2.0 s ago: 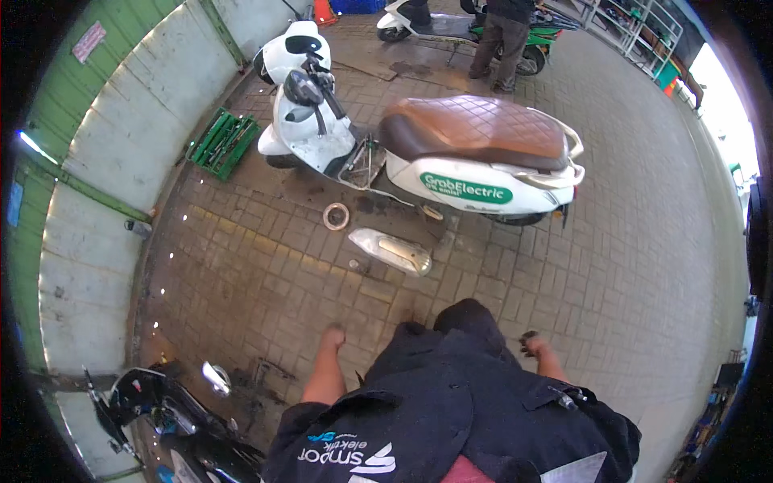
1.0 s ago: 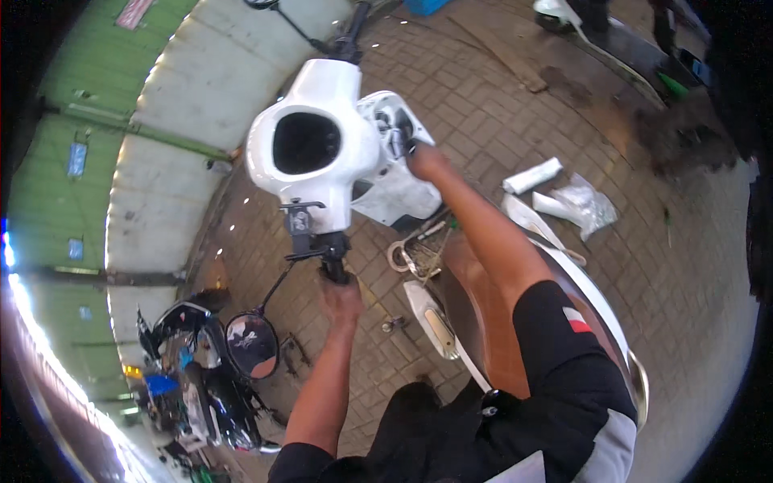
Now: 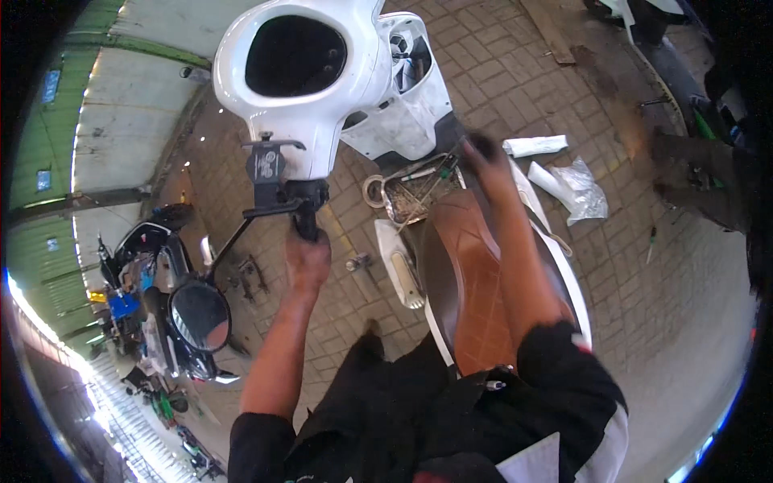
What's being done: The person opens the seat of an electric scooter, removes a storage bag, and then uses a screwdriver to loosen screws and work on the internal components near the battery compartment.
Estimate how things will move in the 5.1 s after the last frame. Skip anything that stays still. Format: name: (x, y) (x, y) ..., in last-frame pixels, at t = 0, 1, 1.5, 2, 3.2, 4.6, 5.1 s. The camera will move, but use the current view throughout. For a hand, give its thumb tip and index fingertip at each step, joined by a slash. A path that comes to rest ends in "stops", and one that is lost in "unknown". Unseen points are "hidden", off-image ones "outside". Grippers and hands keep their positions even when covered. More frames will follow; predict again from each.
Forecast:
brown quilted scooter seat: (483, 284) (555, 320) (506, 307) (316, 247) (430, 242) stops
left hand: (315, 230)/(308, 220) (249, 142)/(243, 120) (246, 136)/(246, 112) (244, 130)/(241, 109) (457, 262)/(455, 229) (496, 235)/(492, 234) (483, 271)/(485, 273)
right hand: (465, 145)/(472, 133) outside unknown

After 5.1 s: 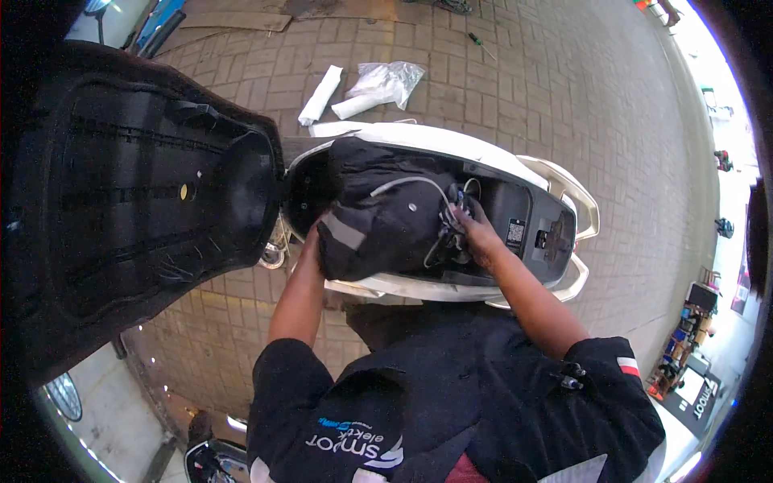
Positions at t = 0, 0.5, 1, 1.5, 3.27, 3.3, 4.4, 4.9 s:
black fabric bag bundled with white cable: (389, 215) (441, 228) (375, 295) (338, 396) (159, 373) (152, 365) (84, 220) (93, 188)
left hand: (343, 202)/(355, 203) (431, 243)/(431, 228) (357, 322)/(361, 314) (341, 413)/(346, 405) (158, 385)/(165, 378) (152, 378)/(158, 372) (79, 230)/(85, 228) (89, 198)/(93, 194)
right hand: (452, 207)/(460, 201) (494, 226)/(480, 231) (420, 308)/(428, 270) (325, 402)/(322, 365) (135, 383)/(132, 366) (130, 374)/(126, 358) (61, 217)/(64, 205) (74, 180)/(78, 170)

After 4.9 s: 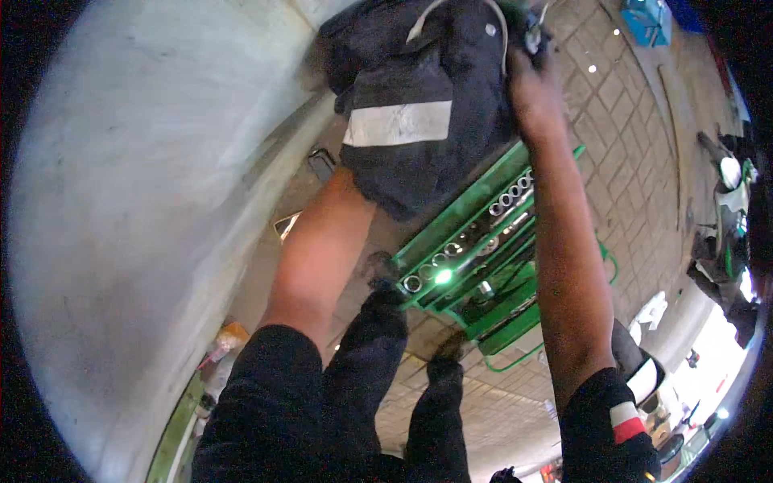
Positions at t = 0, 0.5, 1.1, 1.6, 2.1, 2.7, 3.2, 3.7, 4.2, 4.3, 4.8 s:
black fabric bag bundled with white cable: (425, 97) (420, 98) (410, 162) stops
plastic drink bag with pink straw: (228, 339) (228, 339) (228, 339) (228, 339) (228, 339) (228, 339) (248, 331) (271, 482) outside outside outside
left hand: (374, 102)/(393, 102) (342, 262)/(350, 258) (329, 353)/(328, 349) (357, 404)/(356, 402) (375, 404)/(368, 401) (227, 326)/(226, 324) (256, 336)/(250, 336) (283, 468)/(264, 455) outside outside outside
right hand: (495, 47)/(522, 33) (388, 90)/(423, 52) (513, 72)/(531, 80) (447, 48)/(462, 33) (398, 64)/(416, 30) (425, 375)/(429, 364) (366, 410)/(366, 405) (387, 419)/(388, 412) (403, 419)/(403, 409) (407, 416)/(410, 404) (399, 421)/(400, 409)

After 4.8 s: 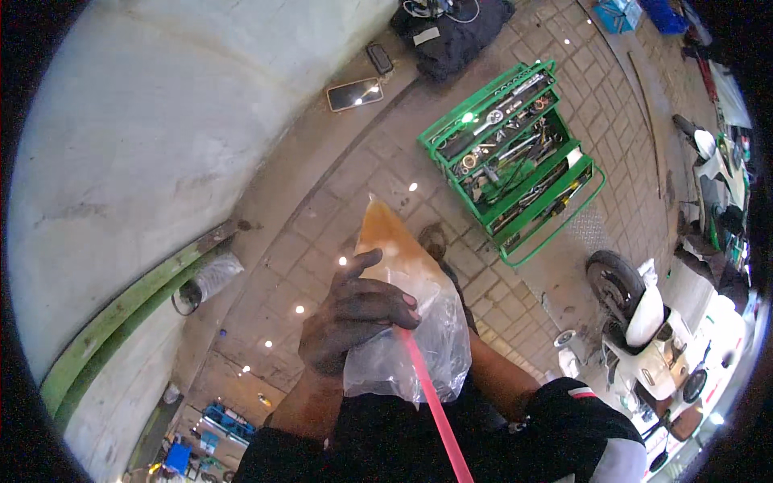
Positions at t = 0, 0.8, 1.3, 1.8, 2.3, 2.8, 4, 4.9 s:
plastic drink bag with pink straw: (408, 308) (347, 337) (339, 347) (340, 345) (325, 338) (318, 329) (280, 324) (279, 317)
left hand: (393, 333)/(391, 330) (319, 369)/(310, 358) (308, 386)/(301, 372) (312, 380)/(304, 368) (299, 376)/(284, 361) (291, 359)/(277, 341) (242, 353)/(237, 338) (251, 343)/(240, 326)
right hand: (419, 298)/(420, 285) (375, 320)/(382, 305) (375, 324)/(380, 308) (375, 324)/(379, 310) (377, 322)/(379, 308) (378, 321)/(379, 308) (364, 319)/(365, 306) (373, 321)/(369, 308)

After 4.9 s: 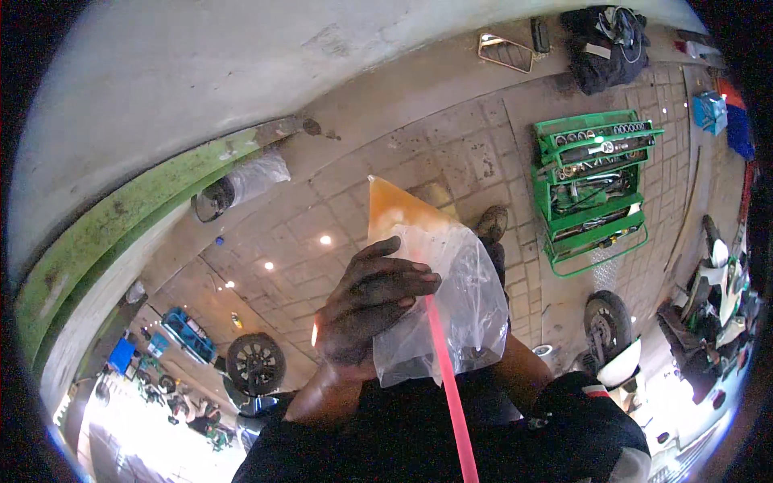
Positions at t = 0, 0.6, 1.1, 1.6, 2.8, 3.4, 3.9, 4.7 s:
plastic drink bag with pink straw: (435, 284) (373, 180) (318, 121) (313, 117) hidden hidden hidden hidden
left hand: (426, 328)/(413, 300) (361, 198)/(353, 195) (305, 127)/(309, 127) (286, 124)/(286, 117) (432, 333)/(436, 328) (549, 400)/(555, 391) (535, 414)/(535, 408) (571, 376)/(570, 373)
right hand: (430, 284)/(428, 268) (435, 276)/(439, 268) (444, 281)/(447, 275) (426, 285)/(430, 278) (393, 422)/(392, 418) (383, 425)/(376, 420) (435, 441)/(431, 438) (455, 458)/(452, 456)

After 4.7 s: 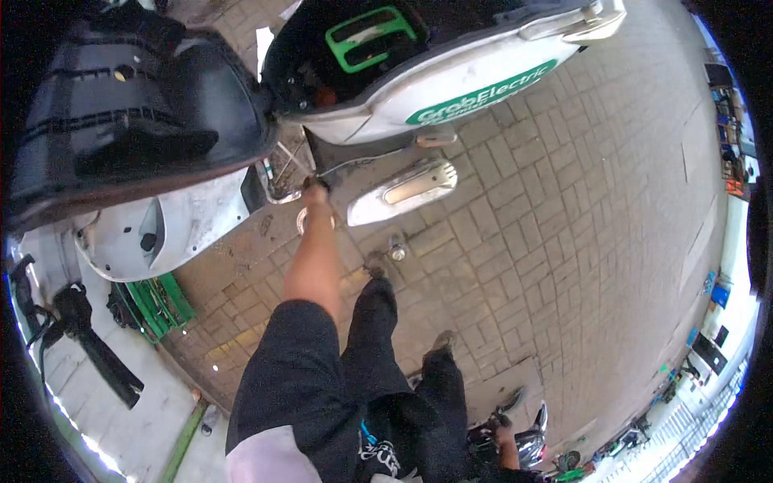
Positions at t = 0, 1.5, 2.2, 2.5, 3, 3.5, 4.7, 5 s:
long green-handled screwdriver: hidden (560, 213) hidden (622, 4) (626, 14) (630, 14) hidden hidden
left hand: (308, 173)/(314, 170) (522, 351)/(510, 347) (607, 26)/(599, 43) (515, 42)/(520, 45) (516, 36)/(518, 39) (518, 32)/(522, 33) (524, 25)/(514, 6) outside
right hand: (491, 415)/(492, 413) (621, 148)/(599, 143) unknown

